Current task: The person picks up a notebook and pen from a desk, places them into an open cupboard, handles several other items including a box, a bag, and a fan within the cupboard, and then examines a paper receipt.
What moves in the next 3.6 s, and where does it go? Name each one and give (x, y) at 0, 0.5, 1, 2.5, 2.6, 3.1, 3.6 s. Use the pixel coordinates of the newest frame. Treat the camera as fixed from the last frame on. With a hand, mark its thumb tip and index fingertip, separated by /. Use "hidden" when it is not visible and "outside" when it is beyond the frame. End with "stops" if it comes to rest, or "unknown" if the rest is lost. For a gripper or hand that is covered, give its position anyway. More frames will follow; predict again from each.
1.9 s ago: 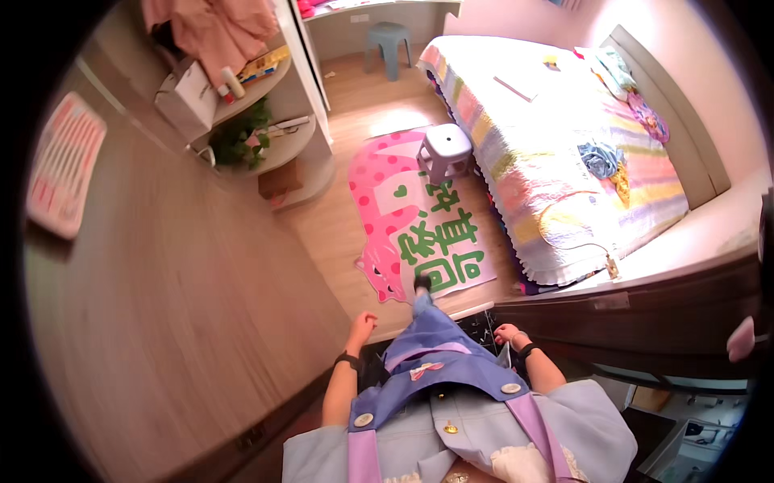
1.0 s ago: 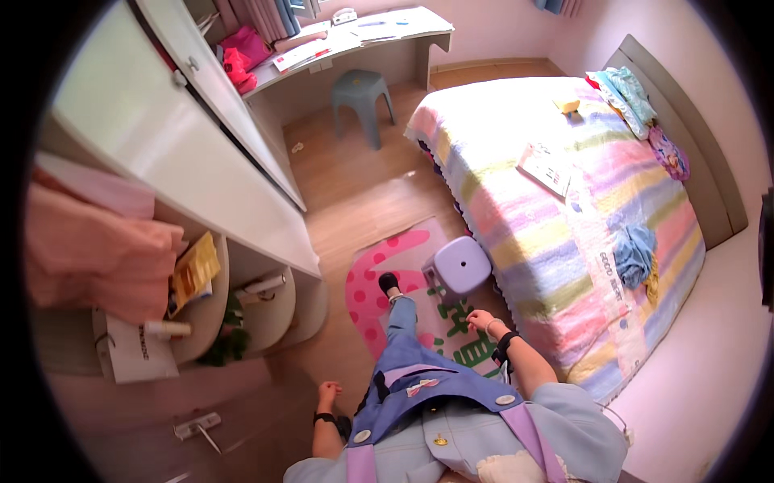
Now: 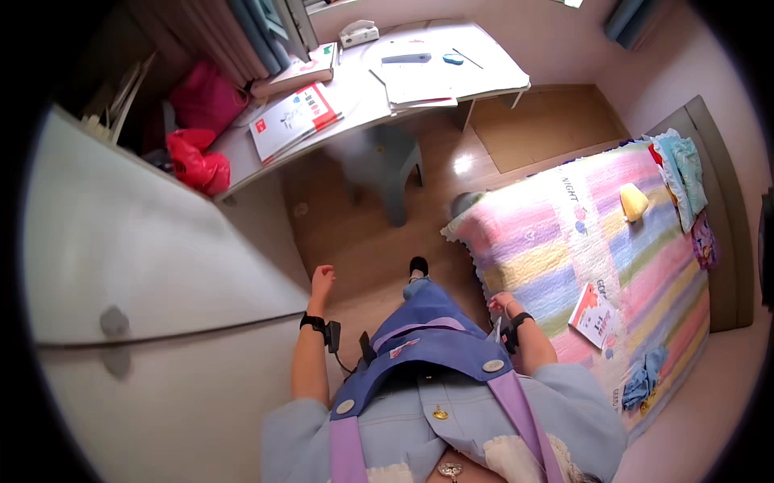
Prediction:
white Chinese notebook with papers: (416, 82) (416, 82) (416, 82) (435, 80) (433, 78) (431, 60) (413, 75)
left hand: (335, 267)/(336, 263) (380, 116)/(380, 108) (391, 99)/(397, 87) (412, 80)/(404, 81) (417, 80)/(405, 78) (413, 59)/(409, 59) (394, 82)/(393, 89)
right hand: (495, 295)/(492, 299) (447, 187)/(446, 193) (440, 174)/(443, 178) (454, 84)/(464, 73) (449, 81)/(460, 68) (455, 57)/(456, 60) (425, 74)/(431, 71)

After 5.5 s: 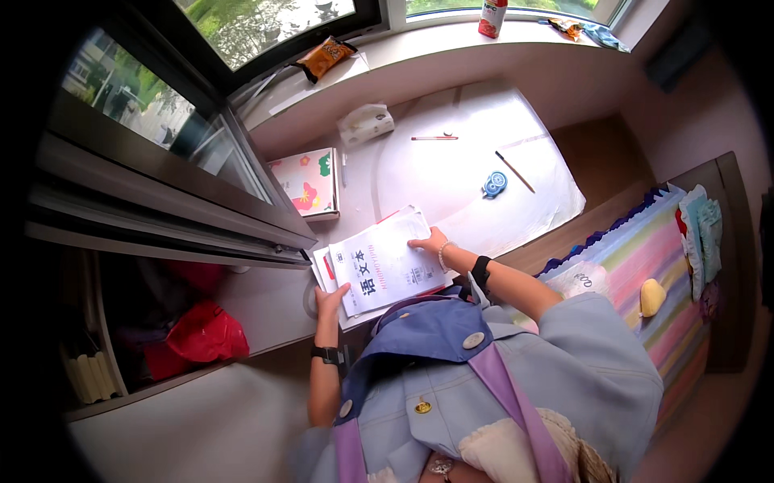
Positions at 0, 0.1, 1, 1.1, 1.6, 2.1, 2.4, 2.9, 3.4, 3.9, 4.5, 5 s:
white Chinese notebook with papers: (385, 263) (392, 263) (415, 247) (415, 243) (419, 232) stops
red and white workbook: (327, 272) (329, 273) (342, 243) (347, 236) (427, 191) (416, 196) stops
brown pencil with black cap: (515, 171) (515, 171) (515, 171) (515, 171) (514, 167) (422, 146) (447, 132) (418, 173) (393, 239) (414, 237) (414, 240) (423, 243)
red pen: (434, 138) (434, 138) (434, 138) (434, 138) (434, 138) (451, 143) (443, 162) (430, 193) (400, 247) hidden hidden hidden
white pen: (343, 169) (343, 169) (343, 169) (343, 169) (343, 169) (346, 167) (353, 191) (393, 195) (367, 217) (425, 233) (423, 231) (432, 235)
small round white eraser: (449, 133) (449, 133) (449, 133) (449, 133) (449, 133) (449, 133) (435, 149) (411, 178) hidden hidden hidden hidden
blue correction tape: (495, 185) (495, 185) (495, 185) (495, 185) (495, 185) (495, 185) (495, 185) (495, 185) (495, 185) (489, 184) (475, 180) (489, 186)
left hand: (348, 282)/(333, 276) (354, 278)/(340, 271) (372, 258)/(357, 253) (371, 252)/(362, 251) (371, 210)/(353, 203) (349, 177)/(343, 173) (369, 196)/(368, 194) (399, 192)/(399, 179) (379, 205)/(382, 203) (421, 246)/(415, 225) (415, 248)/(414, 232) (418, 246)/(419, 238)
right hand: (409, 240)/(421, 233) (418, 239)/(427, 235) (450, 210)/(448, 210) (448, 211)/(455, 214) (513, 169)/(517, 164) (427, 146)/(425, 143) (446, 129)/(444, 127) (408, 172)/(403, 177) (454, 186)/(443, 171) (489, 189)/(482, 175) (473, 189)/(471, 172) (470, 202)/(469, 184)

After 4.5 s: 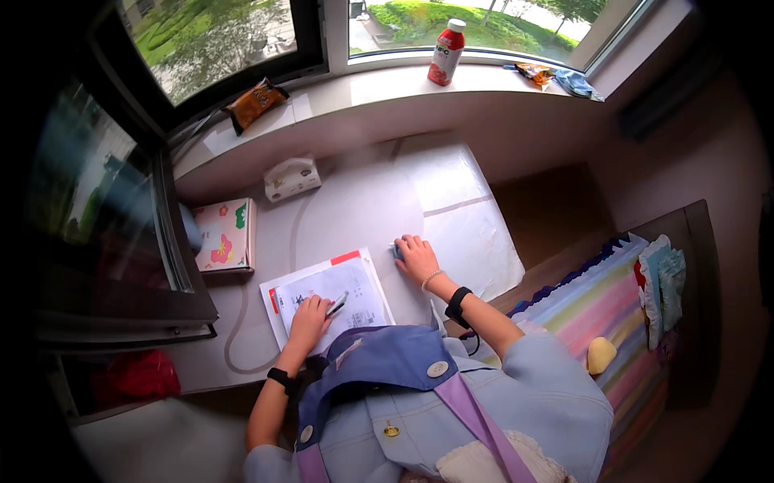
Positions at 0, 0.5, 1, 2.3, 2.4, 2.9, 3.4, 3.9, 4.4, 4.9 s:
white Chinese notebook with papers: (333, 302) (333, 302) (333, 302) (333, 302) (333, 302) (333, 302) (333, 302) (335, 307) (337, 307) (338, 320)
brown pencil with black cap: (327, 312) (336, 315) (329, 318) (323, 322) (323, 322) (323, 322) (323, 322) (323, 322) (332, 320) (333, 336)
red pen: hidden hidden (336, 304) (317, 317) (317, 317) (317, 317) (317, 317) (317, 317) (324, 315) (325, 332)
white pen: (336, 303) (345, 308) (341, 305) (333, 311) (333, 311) (333, 311) (333, 311) (333, 311) (339, 309) (337, 327)
small round white eraser: hidden hidden hidden (312, 308) (312, 308) (312, 308) (312, 308) (312, 308) (319, 307) (318, 326)
blue correction tape: (398, 251) (412, 260) (401, 252) (409, 256) stops
left hand: (329, 318)/(328, 303) (332, 316)/(334, 308) (327, 324)/(323, 303) (278, 318)/(271, 318) (276, 318)/(271, 318) (280, 326)/(278, 327) (278, 328)/(278, 328) (302, 324)/(271, 322) (300, 316)/(296, 319) (306, 336)/(300, 333)
right hand: (398, 258)/(397, 240) (392, 272)/(392, 254) (395, 268)/(394, 249) (336, 169)/(344, 166) (312, 122)/(319, 120) (248, 73)/(256, 72) (308, 121)/(316, 124) (387, 300)/(396, 285) (378, 283)/(392, 273) (362, 300)/(385, 286)

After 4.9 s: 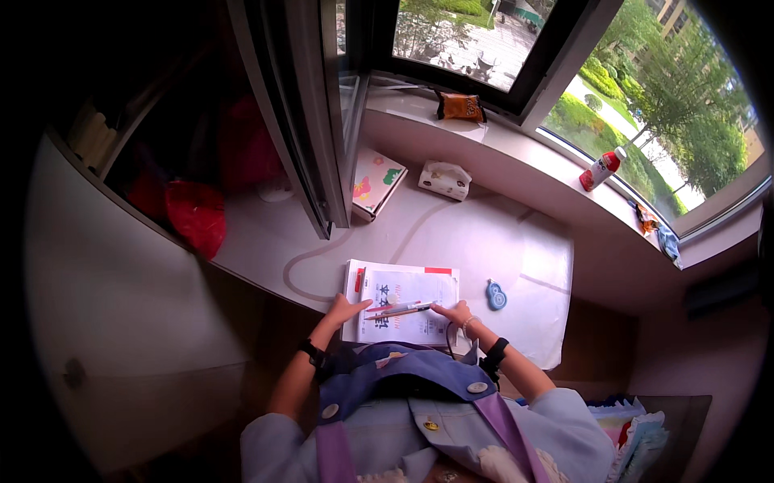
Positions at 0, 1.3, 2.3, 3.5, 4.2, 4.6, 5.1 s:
white Chinese notebook with papers: (404, 307) (376, 316) (328, 319) (152, 197) (128, 34) (129, 28) (137, 35)
red and white workbook: (423, 269) (391, 276) (347, 281) (176, 130) (134, 55) (125, 45) (138, 40)
brown pencil with black cap: (399, 314) (367, 321) (322, 317) (134, 181) (128, 23) (124, 24) hidden
red pen: (393, 307) (359, 317) (316, 313) (135, 178) (125, 25) hidden hidden
white pen: (409, 309) hidden (331, 323) (135, 187) (133, 22) (130, 19) hidden
small round white eraser: (393, 298) hidden (315, 305) (136, 169) hidden hidden hidden
left hand: (366, 301)/(357, 296) (336, 322)/(341, 319) (285, 319)/(288, 318) (102, 220)/(127, 204) (114, 47)/(120, 42) (109, 42)/(113, 39) (120, 65)/(110, 64)
right hand: (432, 304)/(451, 308) (376, 320)/(369, 293) (378, 324)/(371, 336) (221, 192)/(228, 192) (162, 11)/(164, 14) (142, 17)/(142, 20) (149, 51)/(152, 31)

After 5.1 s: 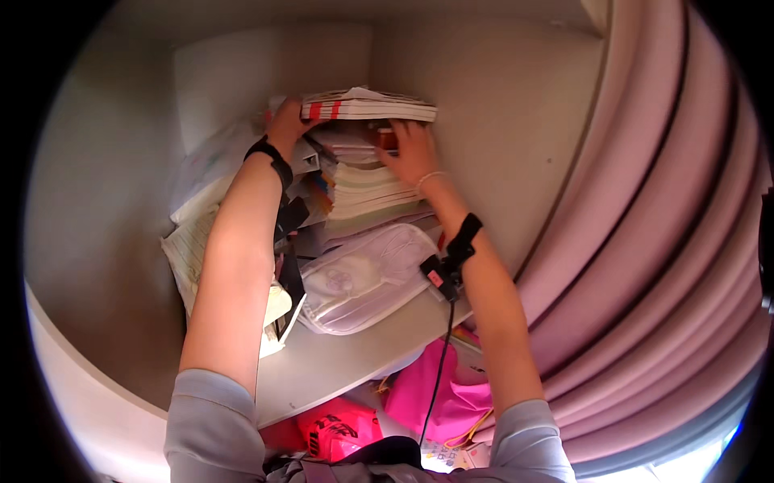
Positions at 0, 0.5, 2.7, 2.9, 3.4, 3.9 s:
reddish-brown wooden thumb piano: (387, 139) (404, 157) hidden hidden hidden hidden
left hand: (316, 125)/(301, 106) (308, 110)/(307, 110) (553, 217)/(556, 213) (521, 414)/(534, 412) outside outside
right hand: (373, 151)/(390, 117) (436, 177)/(425, 141) unknown

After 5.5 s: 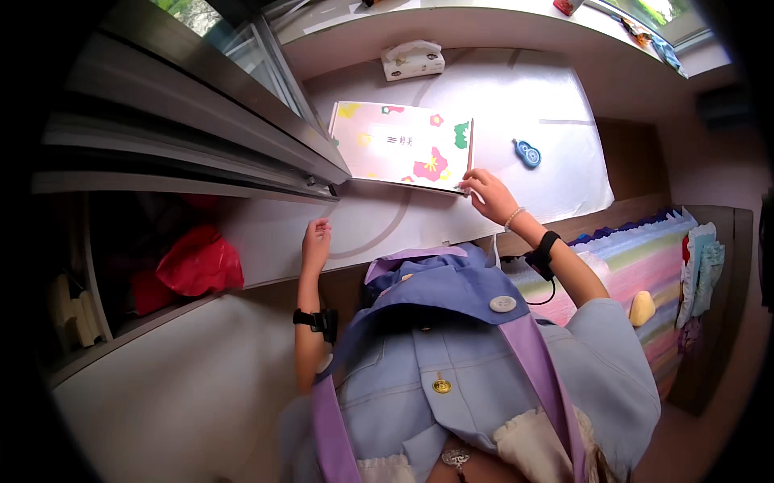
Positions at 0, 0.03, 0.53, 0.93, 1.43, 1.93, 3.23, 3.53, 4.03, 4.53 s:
pink floral cardboard box: (403, 145) (409, 148) (422, 153) (422, 158) (421, 147) (427, 147) (431, 131) (437, 136) (440, 137) (449, 141)
left hand: (326, 225)/(322, 215) (325, 222)/(319, 212) (354, 199)/(347, 173) (353, 208)/(351, 177) (385, 188)/(352, 171) (395, 187)/(341, 167) (412, 157)/(404, 163) (387, 168)/(397, 172) (360, 175)/(348, 166) (367, 168)/(357, 169)
right hand: (477, 189)/(474, 176) (483, 187)/(484, 170) (471, 191)/(493, 163) (504, 163)/(497, 167) (487, 183)/(495, 146) (486, 188)/(495, 170) (545, 63)/(533, 75) (535, 91)/(523, 97) (502, 172)/(509, 154) (504, 176)/(515, 167)

